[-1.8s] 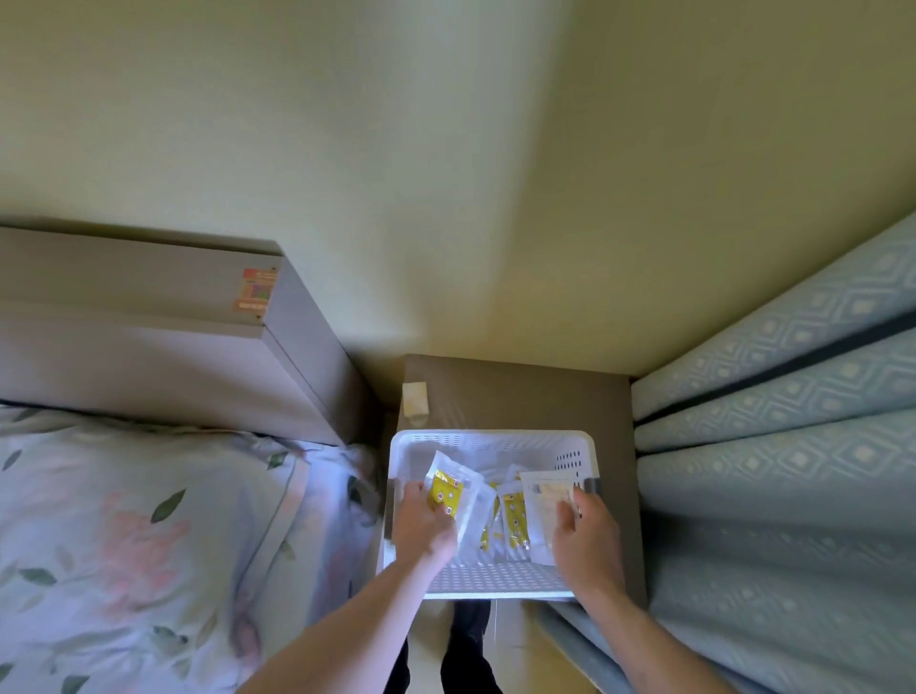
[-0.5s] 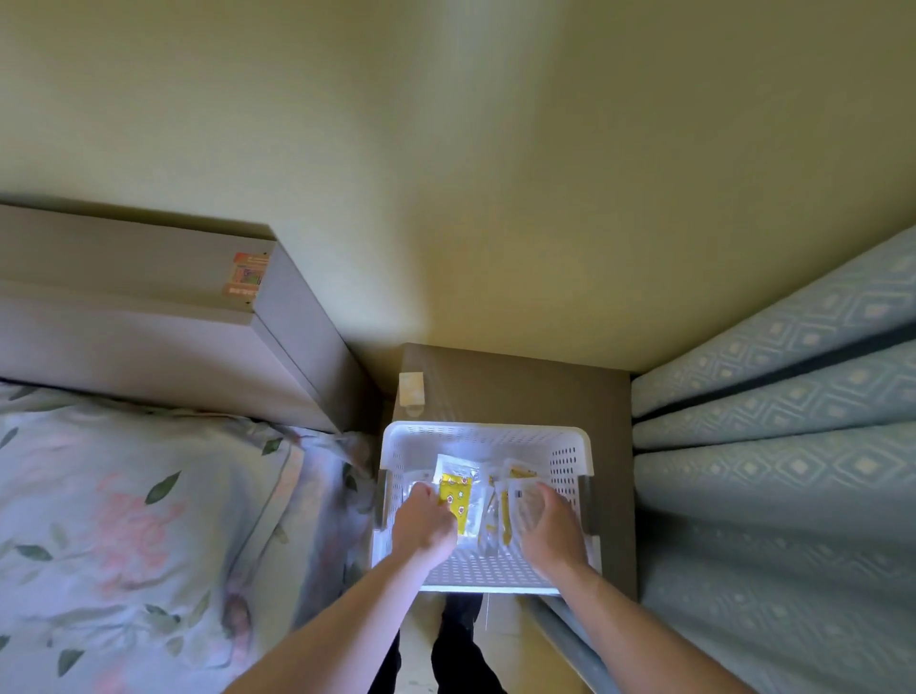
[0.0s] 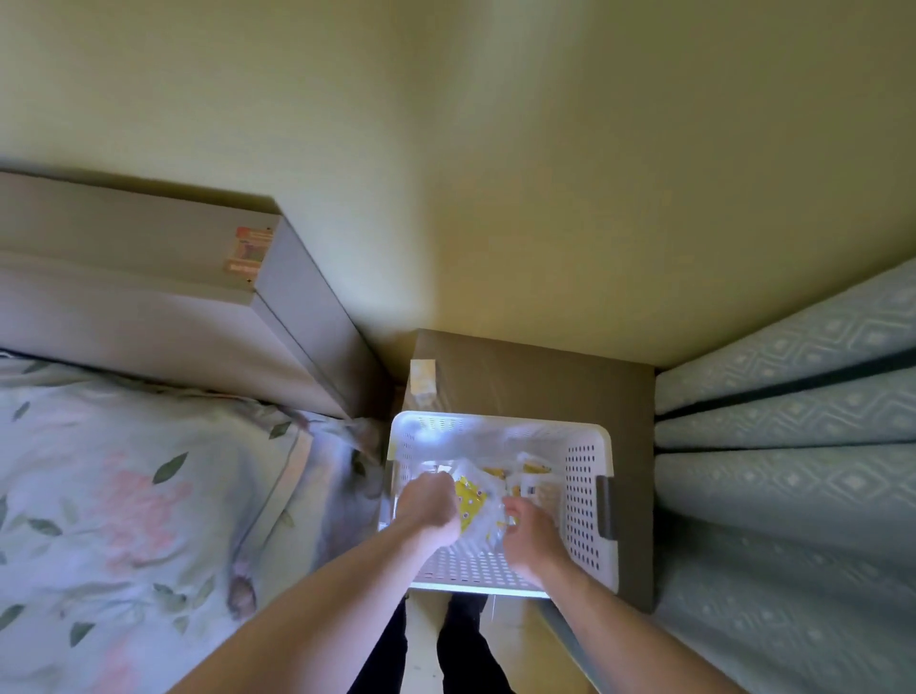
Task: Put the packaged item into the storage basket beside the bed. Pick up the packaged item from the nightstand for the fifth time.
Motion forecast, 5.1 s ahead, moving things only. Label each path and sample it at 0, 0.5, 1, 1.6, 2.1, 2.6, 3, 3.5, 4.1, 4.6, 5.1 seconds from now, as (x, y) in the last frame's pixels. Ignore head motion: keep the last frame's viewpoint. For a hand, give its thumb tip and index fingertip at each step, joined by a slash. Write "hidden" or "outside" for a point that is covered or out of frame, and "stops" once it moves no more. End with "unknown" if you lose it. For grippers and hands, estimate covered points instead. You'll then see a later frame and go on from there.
yellow packets in clear wrappers: (474, 504) (438, 506) (432, 515) (432, 515) (432, 515) hidden hidden hidden hidden hidden hidden
left hand: (431, 515)/(439, 501) (391, 462)/(419, 459) (360, 464)/(385, 466) outside unknown
right hand: (518, 537)/(506, 500) (472, 533)/(467, 491) (468, 534)/(452, 501) outside/(428, 675) outside unknown

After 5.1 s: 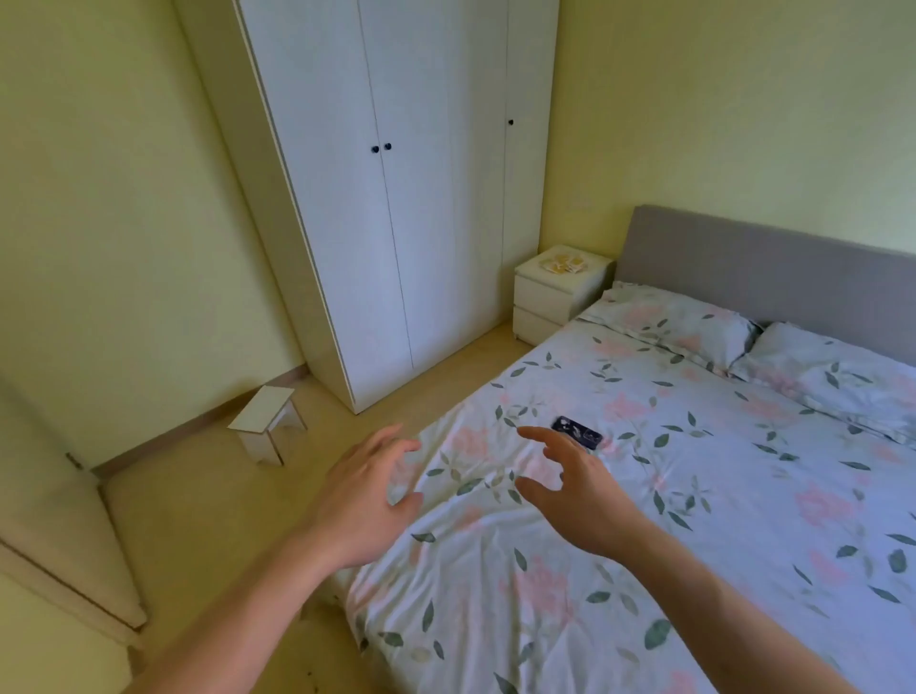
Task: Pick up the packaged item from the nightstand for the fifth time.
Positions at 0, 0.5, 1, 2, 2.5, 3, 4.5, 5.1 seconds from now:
left hand: (423, 487)/(421, 437) (252, 351)/(256, 324) (216, 299)/(228, 282) (342, 223)/(351, 216) (415, 208)/(425, 204) (469, 202)/(476, 198) (552, 232)/(553, 233) (563, 248)/(564, 246)
right hand: (518, 474)/(516, 427) (303, 334)/(308, 310) (265, 300)/(277, 283) (364, 221)/(377, 212) (428, 213)/(440, 206) (495, 198)/(505, 194) (573, 242)/(584, 248) (577, 252)/(577, 252)

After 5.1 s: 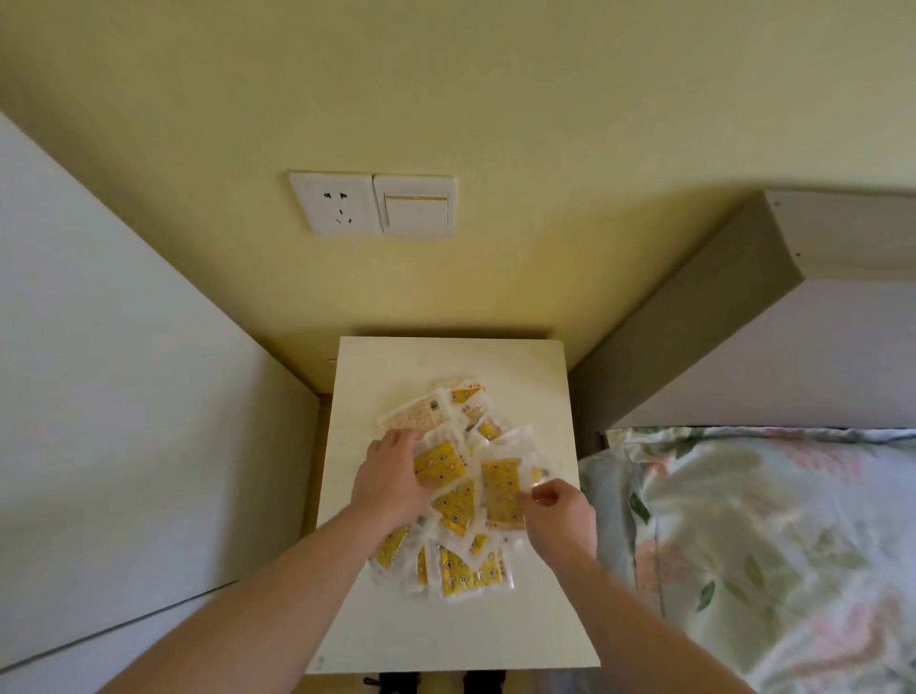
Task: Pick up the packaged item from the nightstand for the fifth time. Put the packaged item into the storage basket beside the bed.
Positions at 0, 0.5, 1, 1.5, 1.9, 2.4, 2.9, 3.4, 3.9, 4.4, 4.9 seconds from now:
yellow packets in clear wrappers: (439, 464) (442, 485) (363, 553) (401, 563) (391, 571) (360, 579) (376, 604) (406, 595) (403, 605) outside outside
yellow packets in clear wrappers: (502, 489) (568, 557) (542, 513) (545, 514) (554, 513) (572, 517) (584, 562) (559, 558) (566, 572) outside hidden
left hand: (444, 475)/(422, 429) (433, 470)/(423, 471) (351, 534)/(361, 520) (397, 549)/(378, 531) (390, 561)/(382, 559) (353, 577)/(345, 573) (371, 595)/(367, 585) (402, 588)/(398, 578) (397, 595)/(394, 582) outside outside
right hand: (526, 495)/(529, 496) (584, 572)/(585, 558) (556, 515)/(570, 502) (525, 513)/(567, 507) (536, 513)/(557, 515) (546, 517)/(557, 518) (561, 569)/(572, 552) (538, 563)/(578, 537) (543, 569)/(554, 568) outside unknown

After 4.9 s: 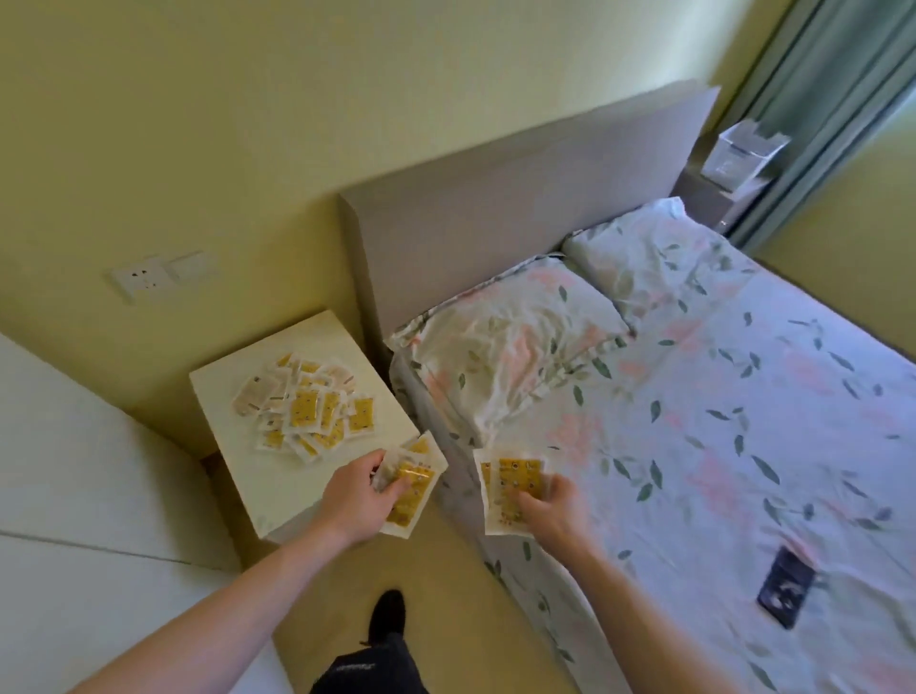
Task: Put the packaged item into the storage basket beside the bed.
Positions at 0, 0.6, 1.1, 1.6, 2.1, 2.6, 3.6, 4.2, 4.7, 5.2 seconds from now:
yellow packets in clear wrappers: (409, 485) outside outside outside hidden hidden outside outside outside outside
yellow packets in clear wrappers: (512, 491) outside outside outside hidden hidden outside outside outside outside
left hand: (412, 479)/(407, 471) outside outside outside unknown
right hand: (516, 495)/(518, 491) outside outside unknown

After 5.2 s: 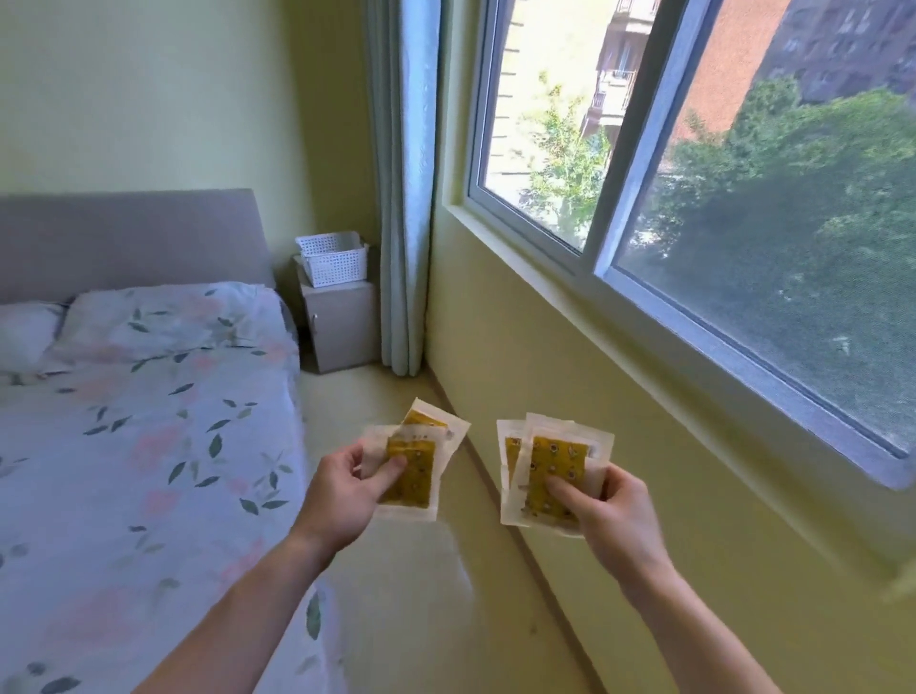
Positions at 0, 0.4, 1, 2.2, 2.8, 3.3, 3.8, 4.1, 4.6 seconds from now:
yellow packets in clear wrappers: (412, 461) (340, 415) (309, 285) (302, 226) (315, 239) (317, 262) (311, 258) (307, 244) (313, 249)
yellow packets in clear wrappers: (554, 475) (464, 347) (402, 247) (357, 202) (358, 209) (353, 226) (349, 232) (346, 245) (346, 246)
left hand: (403, 458)/(404, 456) (336, 391)/(338, 400) (304, 263)/(307, 263) (296, 202)/(298, 206) (308, 215)/(308, 222) (306, 238)/(307, 246) (305, 236)/(306, 242) (296, 223)/(298, 225) (305, 228)/(304, 230)
right hand: (548, 485)/(554, 477) (462, 344)/(463, 343) (401, 244)/(400, 243) (356, 196)/(356, 196) (355, 203)/(355, 204) (350, 219)/(351, 220) (346, 225)/(347, 227) (344, 235)/(348, 238) (346, 238)/(347, 242)

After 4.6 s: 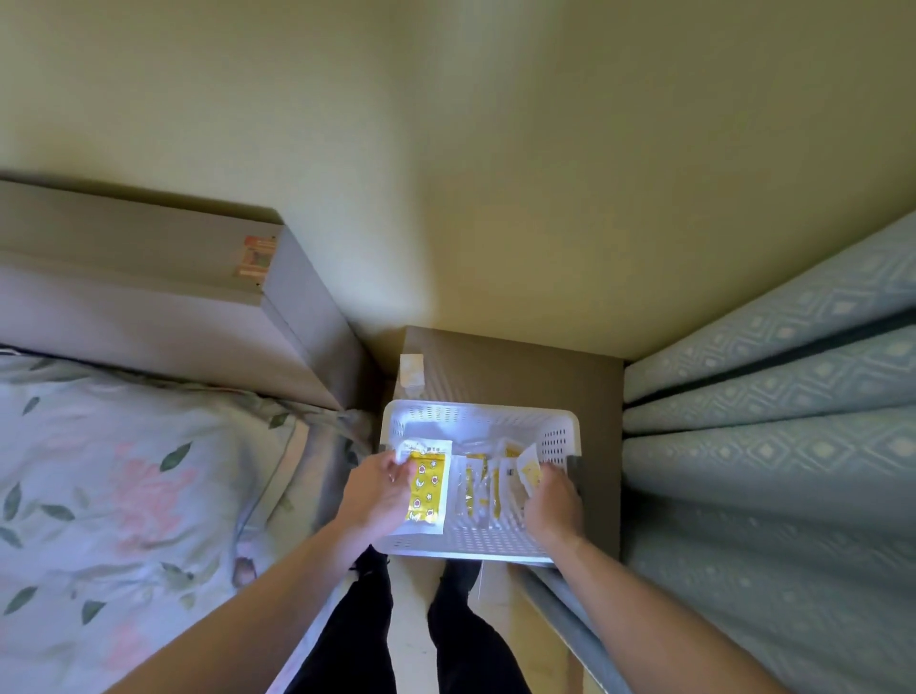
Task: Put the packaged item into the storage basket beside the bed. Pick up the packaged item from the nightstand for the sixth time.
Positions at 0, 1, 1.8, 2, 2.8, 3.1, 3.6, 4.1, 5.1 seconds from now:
yellow packets in clear wrappers: (424, 486) (444, 461) (436, 467) (437, 478) (447, 486) (462, 487) (462, 487) (462, 487) hidden
yellow packets in clear wrappers: (528, 475) (546, 498) (526, 470) (508, 483) (513, 495) (508, 509) (508, 509) (508, 509) hidden
left hand: (412, 458)/(401, 488) (427, 444)/(420, 449) (437, 513)/(430, 500) (431, 526)/(428, 522) (434, 526)/(427, 500) (408, 536)/(415, 499) outside outside unknown
right hand: (534, 485)/(535, 474) (558, 504)/(555, 488) (538, 476)/(547, 455) (520, 505)/(543, 456) (518, 522)/(518, 506) (528, 561)/(515, 512) outside outside unknown

